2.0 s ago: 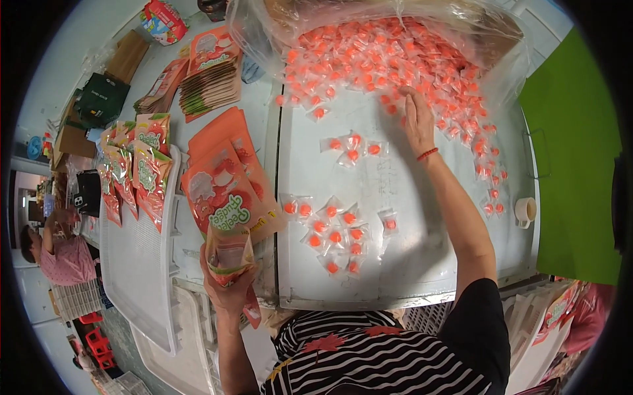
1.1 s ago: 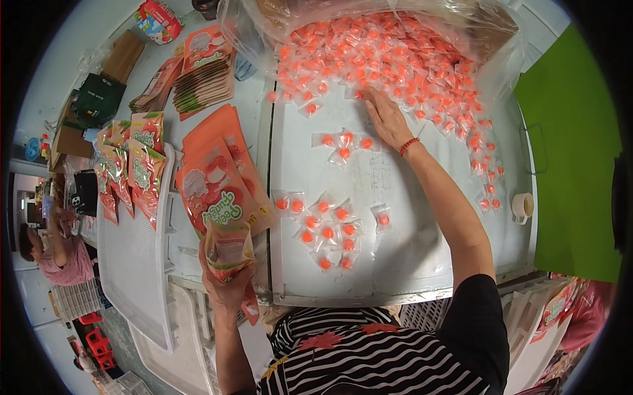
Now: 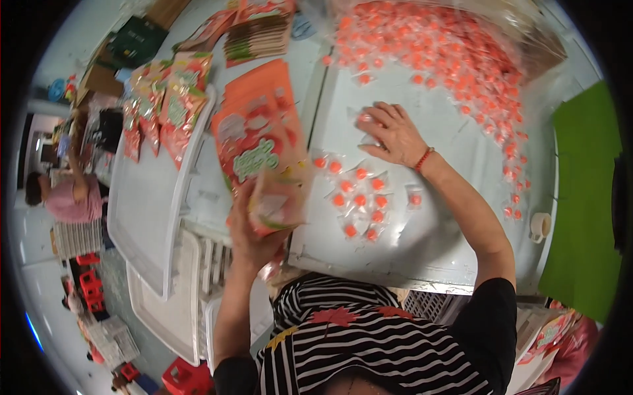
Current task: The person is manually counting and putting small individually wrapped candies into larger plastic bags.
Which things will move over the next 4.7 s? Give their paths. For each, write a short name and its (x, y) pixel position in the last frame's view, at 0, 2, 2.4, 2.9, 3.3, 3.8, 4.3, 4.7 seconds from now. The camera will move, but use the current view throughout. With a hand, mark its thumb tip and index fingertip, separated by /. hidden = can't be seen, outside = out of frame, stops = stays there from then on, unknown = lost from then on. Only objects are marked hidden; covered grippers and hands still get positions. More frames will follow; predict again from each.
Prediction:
orange Peeled Fudge pouch: (277, 205) (279, 214) (301, 206) (297, 197) (255, 208) (243, 223) (289, 201) (294, 200)
handful of wrapped orange candies: (360, 205) (358, 198) (340, 142) (315, 184) hidden hidden hidden hidden
handful of wrapped orange candies: (336, 167) (336, 167) (336, 167) (336, 167) (336, 167) (327, 166) (354, 159) (302, 187)
left hand: (289, 223)/(251, 182) (293, 223)/(239, 190) (324, 218)/(287, 178) (325, 211)/(281, 173) (289, 223)/(234, 192) (277, 234)/(210, 208) (313, 215)/(261, 178) (333, 218)/(283, 172)
right hand: (366, 146)/(363, 124) (346, 217)/(352, 196) (344, 156)/(341, 169) (312, 201)/(312, 193) (400, 198)/(413, 173) (317, 186)/(323, 151) (350, 145)/(347, 154) (298, 195)/(311, 194)

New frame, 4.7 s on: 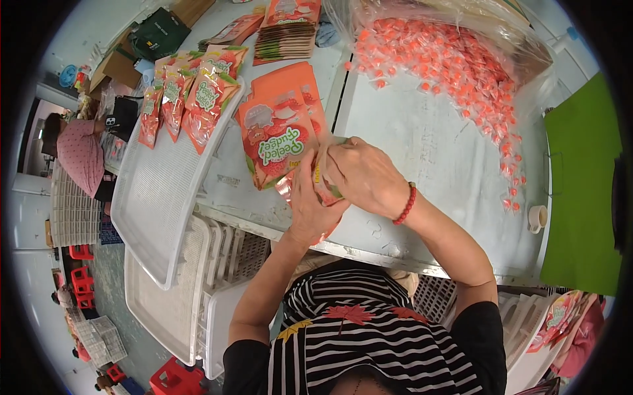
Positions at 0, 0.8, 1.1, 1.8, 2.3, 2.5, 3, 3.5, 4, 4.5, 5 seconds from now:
orange Peeled Fudge pouch: (321, 178) (288, 195) (304, 174) (335, 223) (323, 208) (329, 220) (318, 220) (315, 218) (276, 227) (251, 238) (236, 222)
left hand: (354, 197)/(314, 149) (359, 180)/(312, 143) (363, 184)/(296, 140) (341, 175)/(348, 177) (322, 174)/(330, 170) (333, 185)/(340, 179) (307, 184)/(318, 176) (343, 181)/(343, 167) (300, 185)/(299, 170) (284, 195)/(278, 175) (262, 182)/(255, 160)
right hand: (331, 165)/(341, 167) (282, 179)/(300, 161) (332, 188)/(339, 172) (371, 244)/(379, 218) (363, 215)/(371, 201) (365, 224)/(372, 216) (372, 188)/(384, 175) (366, 194)/(375, 177) (356, 203)/(370, 191) (322, 218)/(336, 199) (337, 211)/(351, 196)

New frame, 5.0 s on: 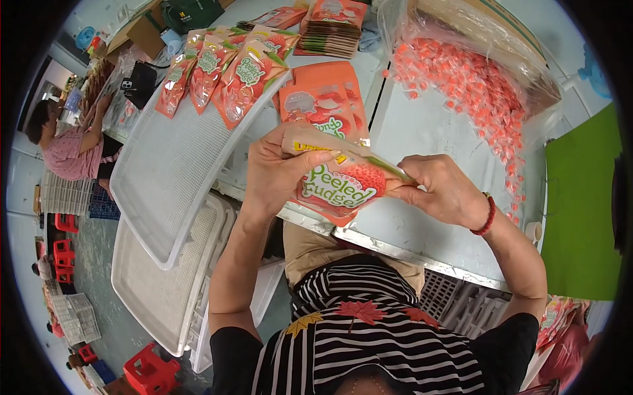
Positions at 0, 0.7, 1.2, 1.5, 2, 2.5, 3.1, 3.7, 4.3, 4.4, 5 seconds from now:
orange Peeled Fudge pouch: (339, 180) (262, 109) (259, 104) (178, 76) (198, 76) (198, 67) stops
orange Peeled Fudge pouch: (316, 114) (316, 114) (316, 114) (316, 114) (316, 114) (316, 114) (323, 118) (366, 141) (380, 145) (379, 136) (377, 150)
left hand: (328, 157)/(324, 134) (296, 144)/(258, 112) (255, 133)/(251, 106) (179, 93)/(171, 87) (215, 78)/(188, 77) (322, 151)/(319, 124) (320, 164)/(324, 148) (371, 179)/(363, 179) (389, 179)/(392, 177) (385, 169)/(389, 162) (399, 196)/(411, 179)
right hand: (391, 195)/(404, 183) (254, 137)/(261, 135) (273, 114)/(274, 116) (307, 100)/(298, 117) (387, 164)/(378, 167) (391, 193)/(384, 194) (390, 213)/(382, 212) (386, 173)/(382, 173) (394, 180)/(399, 180) (401, 181)/(409, 179) (407, 178)/(393, 174)

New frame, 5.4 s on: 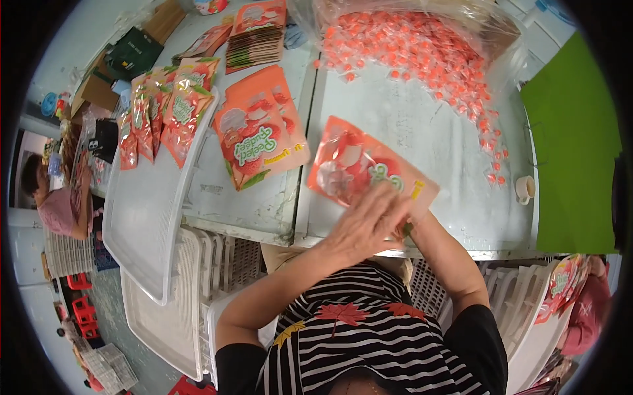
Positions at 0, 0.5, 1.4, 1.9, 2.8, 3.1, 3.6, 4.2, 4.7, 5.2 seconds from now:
orange Peeled Fudge pouch: (368, 176) (341, 192) (316, 199) (300, 201) (283, 198) (273, 205) (264, 198) (250, 197) (253, 193) (245, 195)
handful of wrapped orange candies: hidden hidden (447, 83) (412, 142) (388, 164) (388, 164) (371, 168) (335, 176) stops
left hand: (395, 239)/(402, 200) (375, 229)/(389, 190) (331, 227)/(314, 174) (322, 225)/(286, 176) (304, 220)/(264, 177) (295, 227)/(253, 189) (286, 219)/(240, 178) (273, 217)/(227, 180) (274, 213)/(230, 176) (270, 214)/(222, 177)
right hand: (365, 170)/(347, 159) (360, 180)/(343, 171) (427, 82)/(435, 71) (418, 134)/(420, 119) (388, 97)/(382, 95) (408, 109)/(389, 110) (369, 186)/(373, 144) (357, 105)/(367, 83) (394, 79)/(391, 74) (415, 95)/(413, 85)

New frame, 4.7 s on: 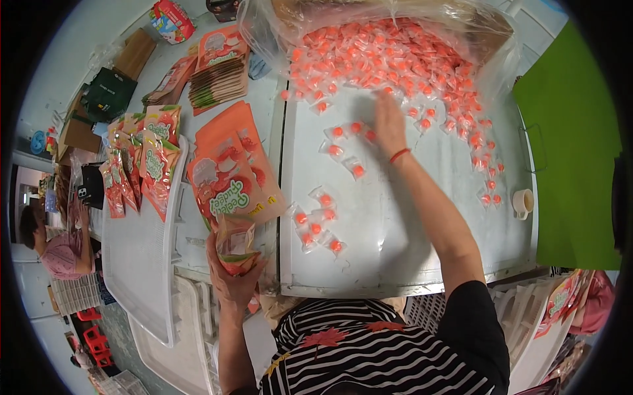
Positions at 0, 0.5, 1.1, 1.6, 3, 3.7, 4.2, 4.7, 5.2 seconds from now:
orange Peeled Fudge pouch: (237, 245) (230, 248) (230, 248) (230, 247) (226, 248) (262, 251) (274, 226) (268, 232) (215, 249)
handful of wrapped orange candies: (348, 143) (348, 143) (348, 143) (340, 147) (305, 183) stops
handful of wrapped orange candies: hidden hidden hidden hidden (366, 132) (362, 147) (303, 182) (288, 201) hidden
left hand: (261, 263)/(211, 233) (256, 264)/(204, 236) (256, 264)/(203, 237) (259, 265)/(203, 237) (257, 262)/(202, 234) (286, 271)/(236, 237) (311, 229)/(261, 203) (312, 224)/(266, 198) (257, 252)/(181, 240)
right hand: (376, 102)/(373, 95) (401, 118)/(398, 107) (414, 119)/(413, 107) (334, 158)/(335, 135) (433, 91)/(416, 87) (352, 151)/(352, 145) (301, 151)/(299, 168) (284, 215)/(287, 194) (297, 265)/(290, 235)

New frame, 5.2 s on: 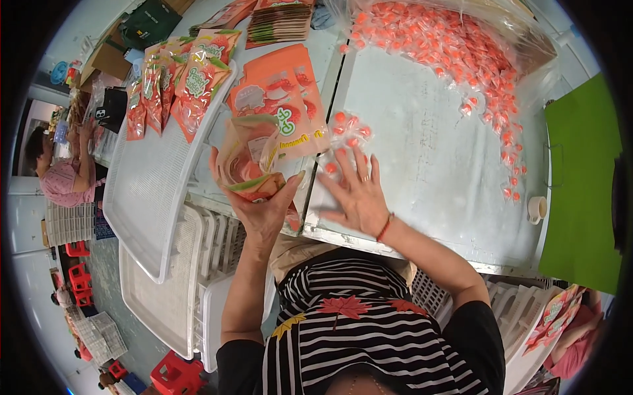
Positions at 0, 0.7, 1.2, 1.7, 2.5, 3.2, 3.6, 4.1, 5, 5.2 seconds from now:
orange Peeled Fudge pouch: (253, 166) (317, 157) (340, 155) (319, 147) (241, 177) (328, 145) (349, 148) (344, 135) (356, 176) (355, 168)
handful of wrapped orange candies: (344, 178) (392, 132) (353, 138) hidden hidden hidden hidden hidden hidden hidden
handful of wrapped orange candies: (349, 129) (349, 129) (349, 129) (349, 129) (347, 126) (402, 121) (379, 116) hidden hidden hidden
left hand: (297, 178)/(217, 150) (343, 176)/(313, 129) (358, 178)/(336, 125) (345, 160)/(301, 113) (282, 192)/(208, 168) (357, 169)/(309, 118) (380, 166)/(342, 116) (379, 161)/(334, 110) (337, 134)/(349, 135) (324, 135)/(338, 135)
right hand: (325, 209)/(327, 175) (378, 136)/(380, 141) (347, 124)/(352, 128) (330, 129)/(328, 124) (332, 152)/(342, 113) (393, 115)/(398, 123) (395, 91)/(387, 96) (356, 150)/(362, 141) (375, 202)/(384, 179) (386, 168)/(404, 149)

